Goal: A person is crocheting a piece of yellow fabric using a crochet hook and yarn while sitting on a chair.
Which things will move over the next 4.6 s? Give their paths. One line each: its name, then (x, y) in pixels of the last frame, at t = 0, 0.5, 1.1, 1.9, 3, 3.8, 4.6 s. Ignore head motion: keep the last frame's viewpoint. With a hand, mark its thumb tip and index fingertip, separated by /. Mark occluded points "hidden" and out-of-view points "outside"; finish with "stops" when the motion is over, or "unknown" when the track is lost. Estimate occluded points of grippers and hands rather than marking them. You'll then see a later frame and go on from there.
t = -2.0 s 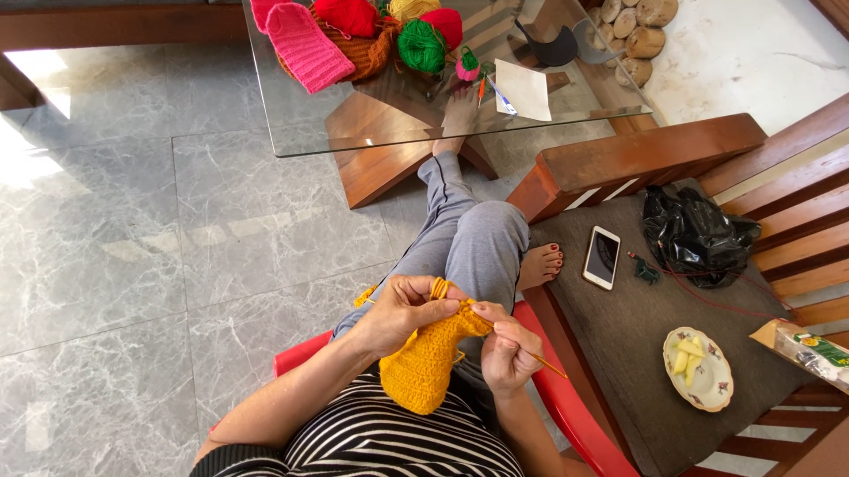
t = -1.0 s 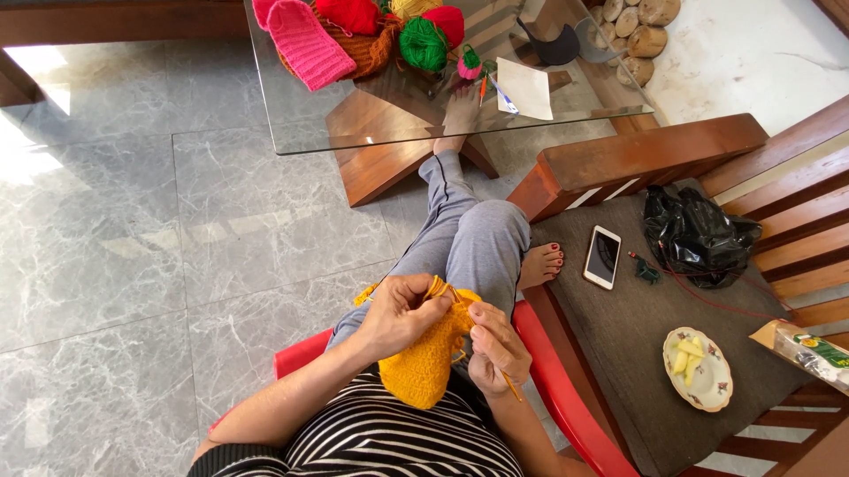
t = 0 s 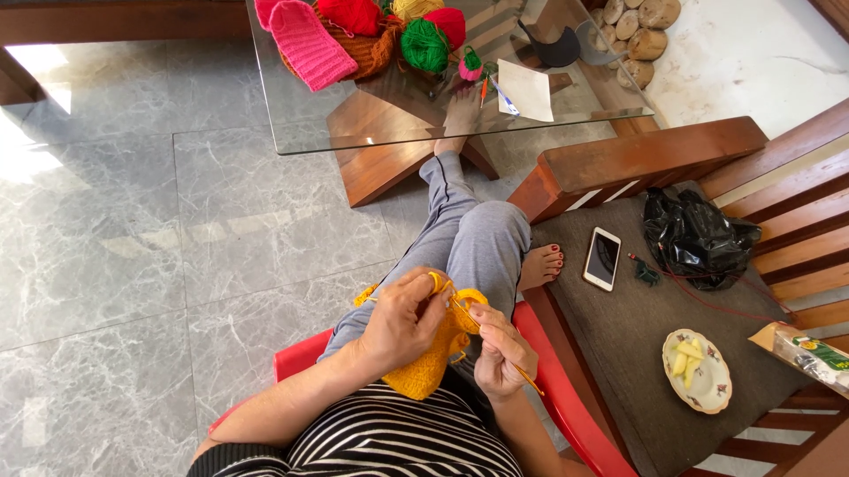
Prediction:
yellow crocheted fabric: (427, 358) (429, 356) (433, 360) (441, 336) (437, 356) (447, 356) (439, 350)
left hand: (447, 290)/(433, 306) (442, 287)/(453, 287) (475, 325)/(422, 228) (414, 266)/(436, 253) (459, 294)/(461, 305) (475, 335)/(476, 269) (474, 318)/(471, 276)
right hand: (491, 344)/(484, 334) (484, 338)/(478, 327) (492, 321)/(486, 310) (500, 324)/(495, 314) (504, 334)/(500, 325) (490, 335)/(490, 331) (496, 331)/(489, 321)

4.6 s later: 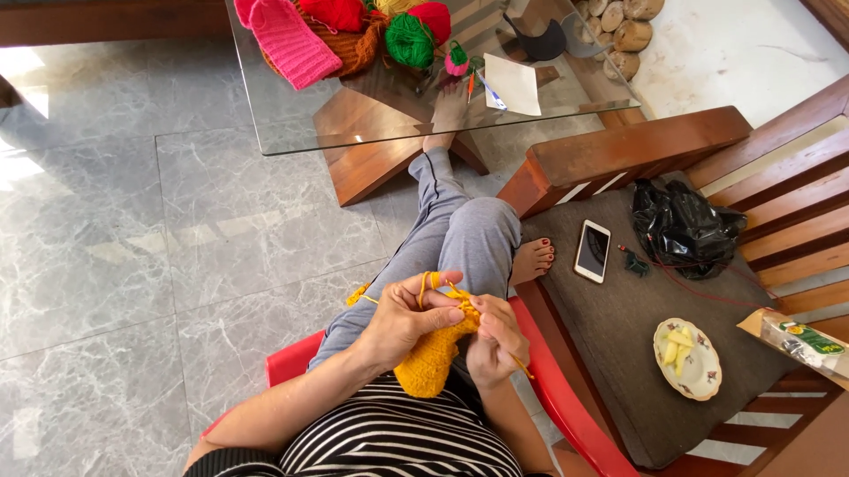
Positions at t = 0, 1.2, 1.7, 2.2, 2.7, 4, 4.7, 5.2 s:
yellow crocheted fabric: (431, 351) (418, 349) (406, 358) (404, 364) (408, 357) (435, 365) stops
orange crochet hook: (492, 331) (499, 358) (516, 352) (513, 359) (509, 323) (502, 355) (516, 321) (519, 327)
left hand: (465, 318)/(461, 276) (442, 307)/(444, 294) (449, 329)/(428, 310) (437, 343)/(429, 313) (458, 334)/(457, 283) (444, 322)/(446, 324) (453, 345)/(428, 322) (444, 341)/(428, 327)
right hand: (488, 330)/(480, 320) (494, 344)/(488, 345) (510, 351)/(501, 344) (501, 362)/(495, 356) (515, 324)/(499, 321) (498, 349)/(495, 344) (533, 320)/(518, 318) (524, 327)/(508, 325)

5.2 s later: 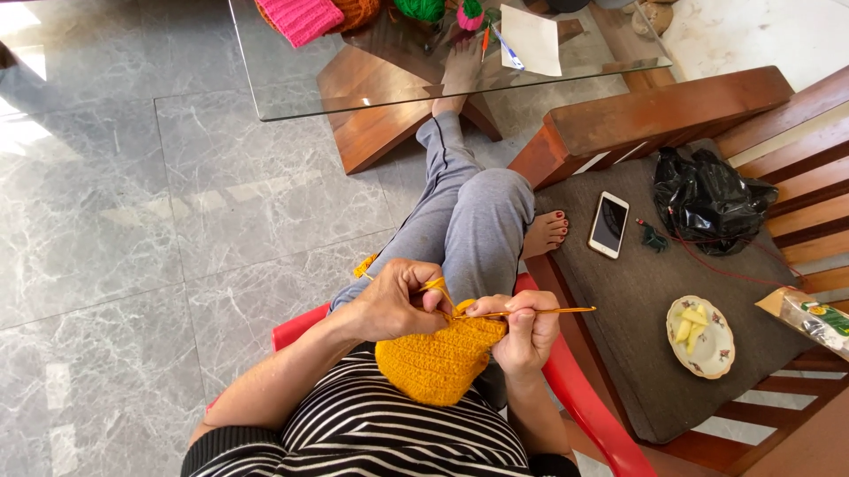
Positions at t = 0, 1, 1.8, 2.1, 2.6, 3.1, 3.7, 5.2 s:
yellow crocheted fabric: (436, 355) (438, 354) (421, 353) (428, 338) (445, 332) (447, 319) (442, 328) (452, 345)
orange crochet hook: (528, 313) (509, 339) (500, 357) (506, 340) (514, 313) (479, 325) (506, 332) (504, 317)
left hand: (448, 326)/(431, 311) (462, 323)/(434, 292) (428, 314)/(430, 305) (420, 302)/(430, 295) (452, 312)/(463, 246) (461, 303)/(458, 248) (451, 302)/(454, 286) (423, 354)/(468, 239)
right hand: (533, 313)/(516, 311) (494, 333)/(487, 317) (489, 357)/(493, 340) (497, 336)/(489, 315) (518, 303)/(504, 307) (468, 306)/(466, 301) (499, 331)/(494, 317) (509, 312)/(497, 314)

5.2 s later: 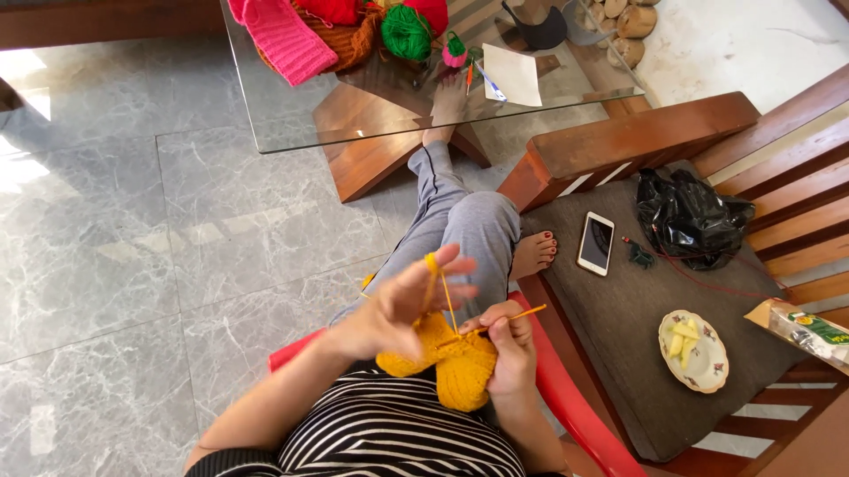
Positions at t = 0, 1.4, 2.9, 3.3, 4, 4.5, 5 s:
yellow crocheted fabric: (444, 355) (422, 353) (405, 350) (417, 347) (430, 354) (421, 351) (421, 359)
orange crochet hook: (494, 326) (507, 352) (504, 314) (496, 296) (483, 297) (488, 339) (507, 308)
left hand: (414, 357)/(454, 250) (452, 322)/(444, 238) (443, 324)/(447, 262) (446, 317)/(439, 227) (440, 330)/(445, 245) (454, 309)/(440, 239) (449, 333)/(447, 233)
right hand: (498, 320)/(487, 323) (502, 347)/(502, 338) (506, 309)/(495, 310) (503, 293)/(488, 296) (490, 291)/(474, 296) (478, 332)/(477, 319) (525, 306)/(507, 308)

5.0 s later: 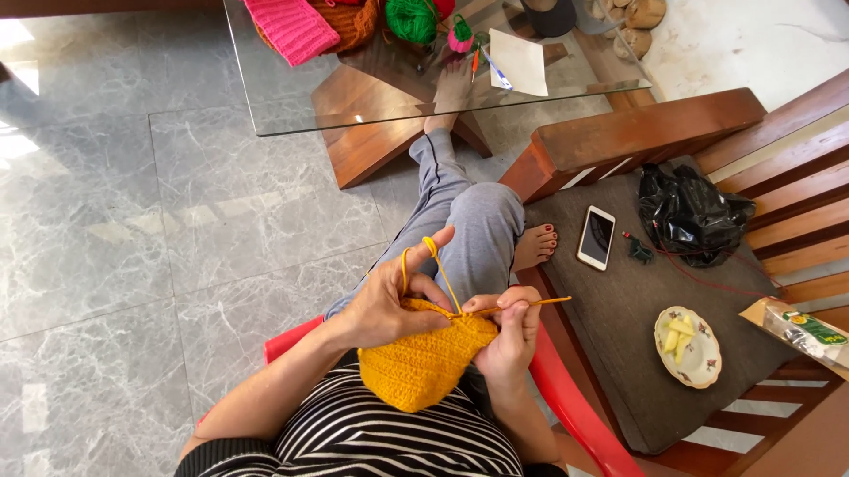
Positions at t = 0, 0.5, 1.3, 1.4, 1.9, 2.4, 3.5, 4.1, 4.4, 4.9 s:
yellow crocheted fabric: (422, 356) (419, 354) (448, 318) (454, 311) (416, 355) (419, 349) (422, 344) (416, 360) stops
orange crochet hook: (511, 306) (519, 313) (487, 347) (488, 355) (507, 356) (513, 351) (523, 330) (501, 320) (506, 330) (486, 327)
left hand: (452, 331)/(453, 229) (446, 323)/(460, 244) (455, 306)/(463, 301) (449, 296)/(453, 286) (448, 319)/(449, 243) (446, 312)/(455, 266) (449, 310)/(447, 270) (452, 320)/(459, 280) (460, 314)/(444, 227) (462, 318)/(446, 233)
right hand: (529, 304)/(510, 306) (528, 311)/(510, 316) (467, 332)/(470, 319) (472, 342)/(477, 328) (503, 355)/(497, 340) (513, 337)/(511, 332) (519, 315)/(504, 318) (507, 319)/(493, 317) (492, 319)/(488, 313) (468, 321)/(469, 310)

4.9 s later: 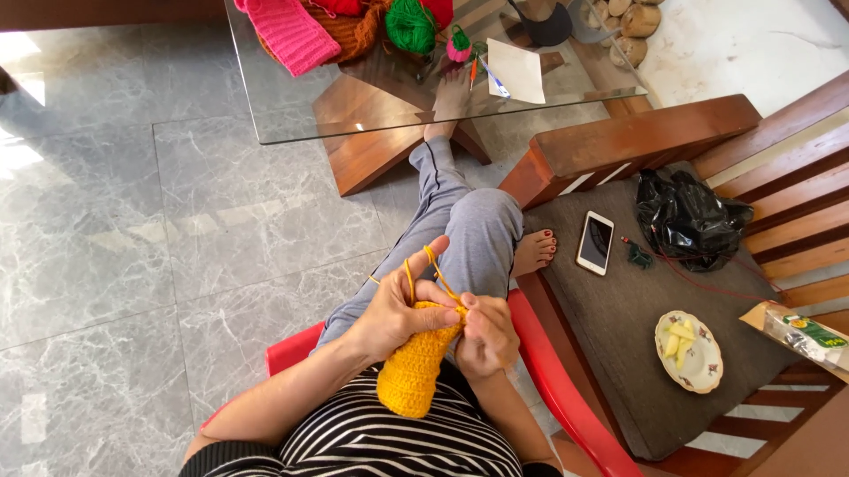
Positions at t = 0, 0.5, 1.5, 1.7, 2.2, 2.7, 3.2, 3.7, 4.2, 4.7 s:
yellow crocheted fabric: (418, 360) (420, 352) (423, 359) (423, 356) (425, 346) (423, 345) (425, 353) (443, 348) (430, 364) (421, 374)
orange crochet hook: (486, 331) (519, 335) (497, 332) (496, 328) (510, 320) (489, 349) (482, 333) (503, 331) (496, 324) (478, 332)
left hand: (461, 322)/(445, 238) (452, 322)/(442, 236) (464, 316)/(455, 256) (463, 313)/(447, 246) (451, 300)/(431, 239) (446, 294)/(431, 242) (457, 310)/(439, 237) (460, 318)/(455, 297) (455, 308)/(447, 275) (457, 307)/(455, 310)
right hand: (467, 325)/(468, 314) (519, 333)/(501, 324) (486, 324)/(483, 311) (491, 322)/(481, 310) (515, 321)/(505, 308) (484, 341)/(481, 335) (474, 324)/(472, 320) (489, 321)/(486, 321) (483, 321)/(483, 314) (468, 323)/(466, 320)

